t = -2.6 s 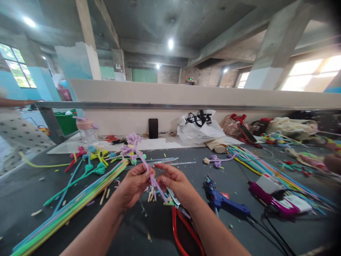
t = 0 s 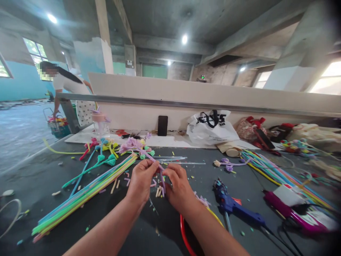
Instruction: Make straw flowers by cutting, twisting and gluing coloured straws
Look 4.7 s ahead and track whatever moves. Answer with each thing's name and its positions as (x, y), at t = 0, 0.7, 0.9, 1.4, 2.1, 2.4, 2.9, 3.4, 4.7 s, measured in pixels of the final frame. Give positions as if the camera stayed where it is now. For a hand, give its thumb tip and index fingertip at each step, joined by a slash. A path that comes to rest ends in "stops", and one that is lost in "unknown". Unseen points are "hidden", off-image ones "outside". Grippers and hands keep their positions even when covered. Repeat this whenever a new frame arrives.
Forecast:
purple straw flower: (149, 156) (154, 156) (157, 158) (159, 160) (163, 161) (170, 167) (175, 171) (177, 169) (181, 166)
left hand: (160, 162)/(159, 167) (164, 170)/(163, 174) (167, 174)/(165, 179) (169, 174)/(167, 179) (170, 175)/(169, 178) (175, 184)/(178, 185) (178, 194)/(181, 202) (180, 199)/(172, 208) (176, 182)/(173, 190)
right hand: (167, 182)/(162, 174) (169, 178)/(165, 182) (172, 174)/(170, 177) (171, 169)/(171, 174) (168, 173)/(172, 182) (174, 175)/(172, 174) (175, 179)/(177, 183) (176, 190)/(174, 187) (176, 182)/(173, 176)

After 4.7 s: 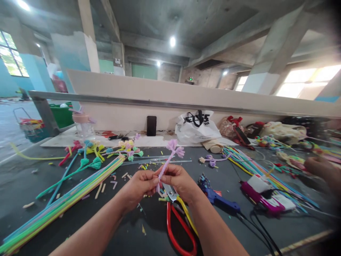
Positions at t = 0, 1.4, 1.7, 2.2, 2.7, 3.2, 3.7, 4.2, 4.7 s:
purple straw flower: (167, 164) (165, 162) (163, 165) (167, 162) (171, 160) (170, 161) (172, 161) (167, 161) (173, 159)
left hand: (161, 180)/(159, 188) (159, 176)/(162, 182) (161, 180)/(160, 184) (156, 178)/(156, 183) (152, 168)/(163, 187) (158, 174)/(156, 179) (154, 173)/(155, 175) (159, 177)/(155, 185) (158, 175)/(155, 186)
right hand: (161, 180)/(159, 174) (160, 171)/(161, 174) (159, 174)/(160, 177) (158, 172)/(160, 176) (162, 169)/(162, 171) (161, 170)/(161, 174) (161, 167)/(162, 171) (159, 171)/(160, 175) (163, 167)/(163, 172)

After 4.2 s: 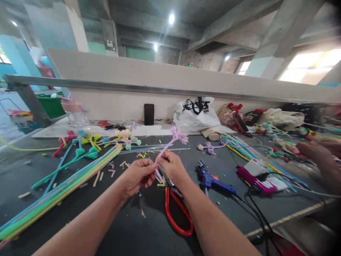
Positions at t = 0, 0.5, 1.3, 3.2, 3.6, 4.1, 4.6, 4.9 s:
purple straw flower: (165, 148) (172, 147) (168, 149) (169, 147) (166, 148) stops
left hand: (158, 165)/(154, 172) (156, 162)/(153, 173) (155, 162)/(154, 171) (153, 164)/(157, 163) (156, 162)/(159, 167) (156, 167)/(156, 173) (157, 167)/(156, 161) (157, 167)/(157, 169)

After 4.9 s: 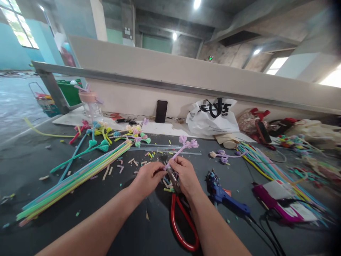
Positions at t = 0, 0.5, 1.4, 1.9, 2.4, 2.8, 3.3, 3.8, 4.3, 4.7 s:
purple straw flower: (176, 154) (178, 155) (179, 154) (185, 152) (178, 153) (182, 152) (180, 152) (179, 152) stops
left hand: (165, 172)/(165, 174) (163, 170)/(168, 169) (164, 165)/(163, 167) (173, 174)/(168, 167) (164, 167)/(161, 172) (174, 176)/(172, 181) (165, 168)/(166, 171) (172, 174)/(173, 179) (159, 165)/(157, 168) (170, 181)/(169, 186)
right hand: (169, 160)/(171, 166) (169, 161)/(170, 166) (171, 160)/(172, 165) (175, 157)/(176, 162) (169, 162)/(169, 166) (173, 159)/(174, 163) (171, 162)/(172, 166) stops

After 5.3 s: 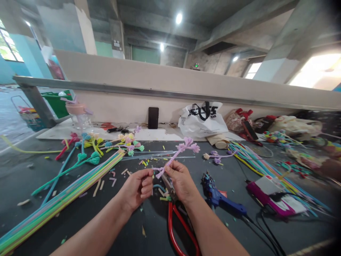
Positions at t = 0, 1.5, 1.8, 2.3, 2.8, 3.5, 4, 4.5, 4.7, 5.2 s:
purple straw flower: (173, 158) (170, 158) (171, 158) (171, 158) (178, 162) (173, 161) (175, 162) (175, 165) (175, 165) (171, 161)
left hand: (153, 172)/(151, 175) (159, 184)/(168, 184) (160, 177)/(161, 180) (156, 173)/(155, 173) (156, 175)/(161, 175) (158, 172)/(158, 172) (161, 173)/(160, 175) (157, 171)/(156, 177) (157, 172)/(156, 177) (160, 176)/(159, 180)
right hand: (165, 168)/(167, 171) (162, 170)/(165, 175) (161, 170)/(164, 174) (161, 169)/(162, 174) (160, 170)/(159, 172) (160, 169)/(159, 171) (160, 170)/(161, 170) (158, 173)/(157, 171) (158, 173)/(158, 172) (160, 173)/(162, 175)

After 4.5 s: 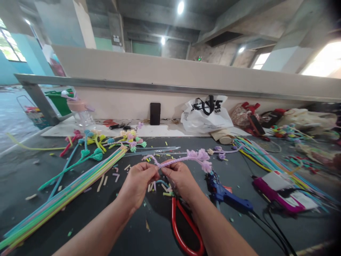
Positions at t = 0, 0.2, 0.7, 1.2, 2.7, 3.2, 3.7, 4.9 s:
purple straw flower: (178, 161) (178, 161) (173, 157) (178, 160) (176, 158) (174, 159) (180, 156) (173, 204)
left hand: (160, 167)/(158, 173) (160, 168)/(158, 173) (162, 172)/(162, 176) (161, 174)/(157, 178) (160, 167)/(159, 159) (159, 167)/(159, 171) (161, 174)/(165, 167) (149, 182)/(147, 182)
right hand: (160, 169)/(159, 167) (160, 169)/(160, 168) (162, 169)/(164, 171) (163, 173)/(164, 171) (161, 169)/(161, 170) (161, 169)/(161, 171) (165, 165)/(164, 165) (158, 185)/(152, 190)

